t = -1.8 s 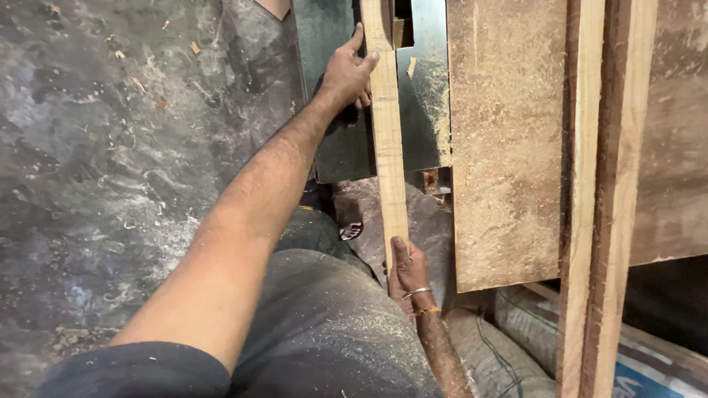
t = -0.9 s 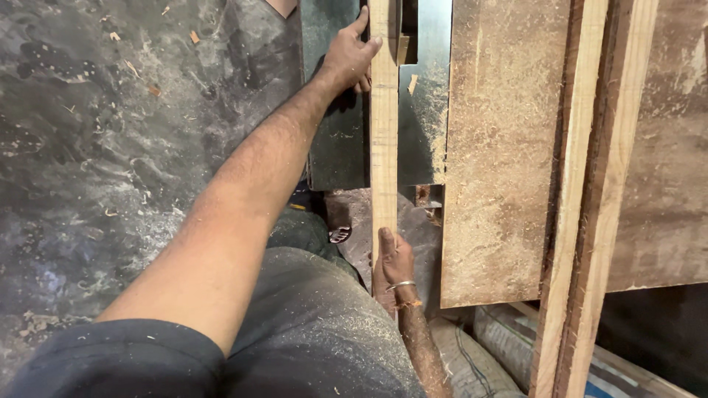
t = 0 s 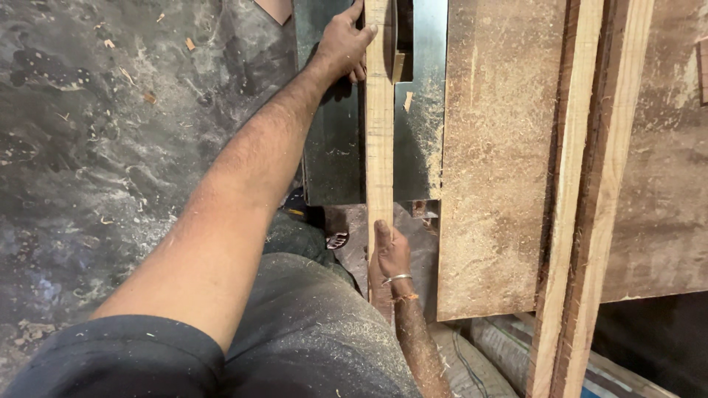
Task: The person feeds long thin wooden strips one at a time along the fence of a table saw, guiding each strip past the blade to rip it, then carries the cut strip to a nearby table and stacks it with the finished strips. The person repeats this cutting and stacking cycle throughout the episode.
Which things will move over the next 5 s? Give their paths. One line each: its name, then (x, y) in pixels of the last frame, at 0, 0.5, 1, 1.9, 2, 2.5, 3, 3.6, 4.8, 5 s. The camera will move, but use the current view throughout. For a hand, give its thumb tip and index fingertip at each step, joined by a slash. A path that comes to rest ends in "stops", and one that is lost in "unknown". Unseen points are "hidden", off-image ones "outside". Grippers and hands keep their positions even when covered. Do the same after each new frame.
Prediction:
long pale wooden strip: (379, 138) (380, 133) (380, 127) (379, 151) (376, 155) (379, 162) (378, 159) (379, 149) (378, 128) (378, 129)
left hand: (373, 27)/outside (375, 11)/(372, 6) outside (372, 121)/(358, 80) (372, 120)/(358, 79) (373, 113)/(357, 73) (372, 98)/(356, 60) (373, 78)/(358, 40) (372, 39)/outside (372, 47)/(358, 5)
right hand: (380, 221)/(377, 240) (380, 211)/(376, 225) (380, 201)/(378, 219) (376, 193)/(380, 210) (373, 206)/(376, 223) (377, 259)/(378, 266) (377, 248)/(377, 261) (378, 234)/(378, 245) (378, 204)/(379, 224) (376, 209)/(378, 229)

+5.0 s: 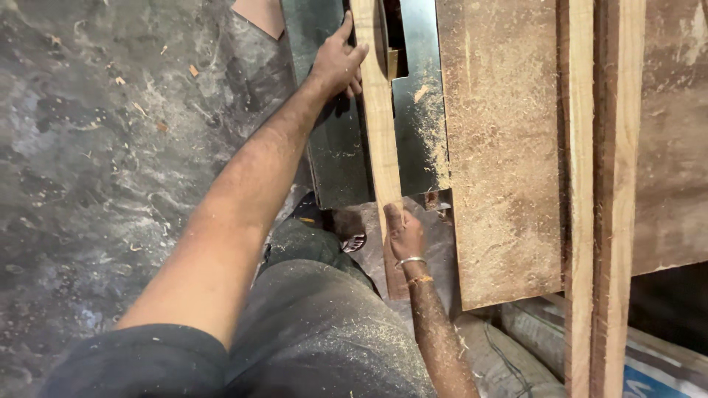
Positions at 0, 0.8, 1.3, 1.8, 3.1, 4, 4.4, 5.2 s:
long pale wooden strip: (381, 127) (381, 130) (380, 123) (379, 116) (383, 148) (386, 145) (386, 138) (382, 114)
left hand: (365, 48)/(346, 10) (364, 52)/(343, 17) (362, 38)/(341, 2) (362, 22)/outside (370, 83)/(351, 51) (369, 64)/(359, 38) (367, 51)/(364, 40) (364, 26)/outside
right hand: (388, 205)/(393, 226) (390, 208)/(393, 226) (390, 196)/(393, 222) (386, 187)/(401, 216) (391, 261)/(396, 282) (394, 252)/(385, 268) (393, 243)/(385, 259) (393, 227)/(382, 242)

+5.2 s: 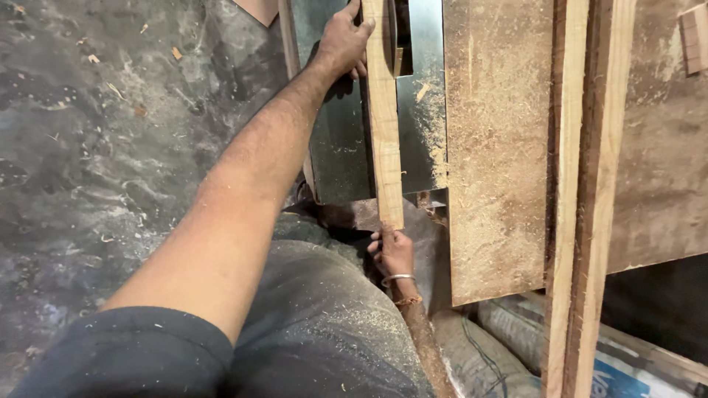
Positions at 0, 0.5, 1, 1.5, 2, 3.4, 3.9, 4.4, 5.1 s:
long pale wooden strip: (383, 111) (382, 104) (380, 101) (379, 92) (381, 104) (378, 86) (378, 83) (379, 71) (377, 58)
left hand: (371, 22)/outside (371, 3)/(369, 0) outside/(375, 23) outside/(372, 8) (377, 88)/(357, 52) (370, 54)/(352, 15) (369, 45)/(352, 6) (371, 25)/outside outside
right hand: (387, 224)/(376, 239) (382, 212)/(371, 229) (381, 201)/(369, 218) (380, 191)/(366, 210) (380, 187)/(362, 208) (378, 154)/(356, 175) (373, 153)/(354, 167) (374, 136)/(356, 152) (369, 111)/(350, 127)

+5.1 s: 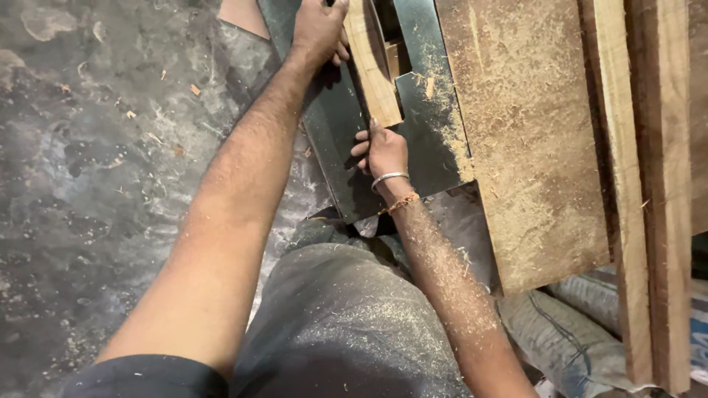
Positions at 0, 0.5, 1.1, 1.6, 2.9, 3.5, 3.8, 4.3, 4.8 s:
long pale wooden strip: (371, 62) (366, 53) (364, 51) (357, 30) outside (343, 192) (330, 175) (161, 177) outside
left hand: outside/(347, 3) outside outside outside (293, 3)/(299, 34) (310, 155)/(345, 162) (352, 157)/(342, 153) (214, 211)/(220, 206) outside
right hand: (375, 118)/(360, 138) (371, 109)/(355, 128) (373, 116)/(356, 134) (363, 83)/(346, 105) (341, 136)/(340, 138) (365, 341)/(373, 314) (371, 343)/(388, 319) (311, 332)/(323, 309) (142, 320)/(150, 291)

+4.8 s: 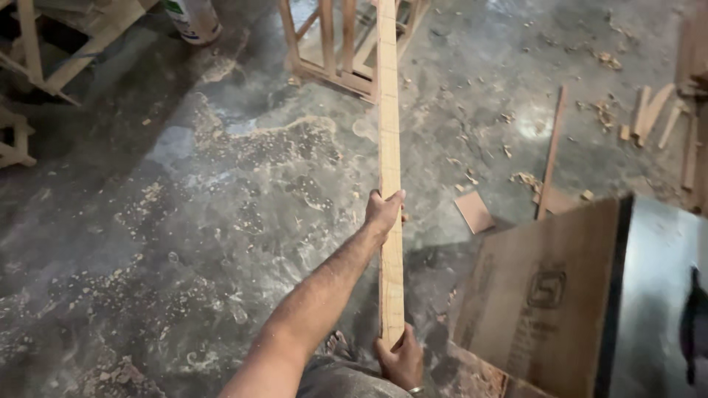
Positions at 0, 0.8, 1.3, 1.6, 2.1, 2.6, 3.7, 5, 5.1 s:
long pale wooden strip: (389, 149) outside outside outside outside outside outside hidden hidden
left hand: (403, 191)/(391, 196) (333, 30)/(337, 42) outside outside outside outside outside (312, 151)/(321, 161) (319, 178)/(330, 189)
right hand: (377, 338)/(394, 322) (331, 56)/(330, 66) outside outside outside outside outside (332, 136)/(339, 144) (330, 202)/(346, 211)

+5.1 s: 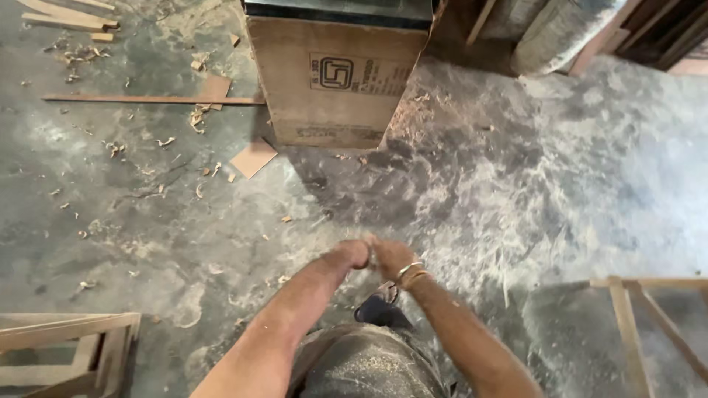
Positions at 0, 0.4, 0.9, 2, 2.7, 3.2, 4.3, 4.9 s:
long pale wooden strip: hidden hidden hidden outside outside outside outside (480, 13)
left hand: (379, 268)/(377, 256) (510, 247)/(522, 242) (444, 123)/(443, 130) outside outside outside outside (474, 19)/(472, 25)
right hand: (371, 262)/(371, 242) (396, 217)/(400, 213) (417, 132)/(417, 107) outside outside outside (545, 5)/(544, 18) (571, 32)/(574, 42)

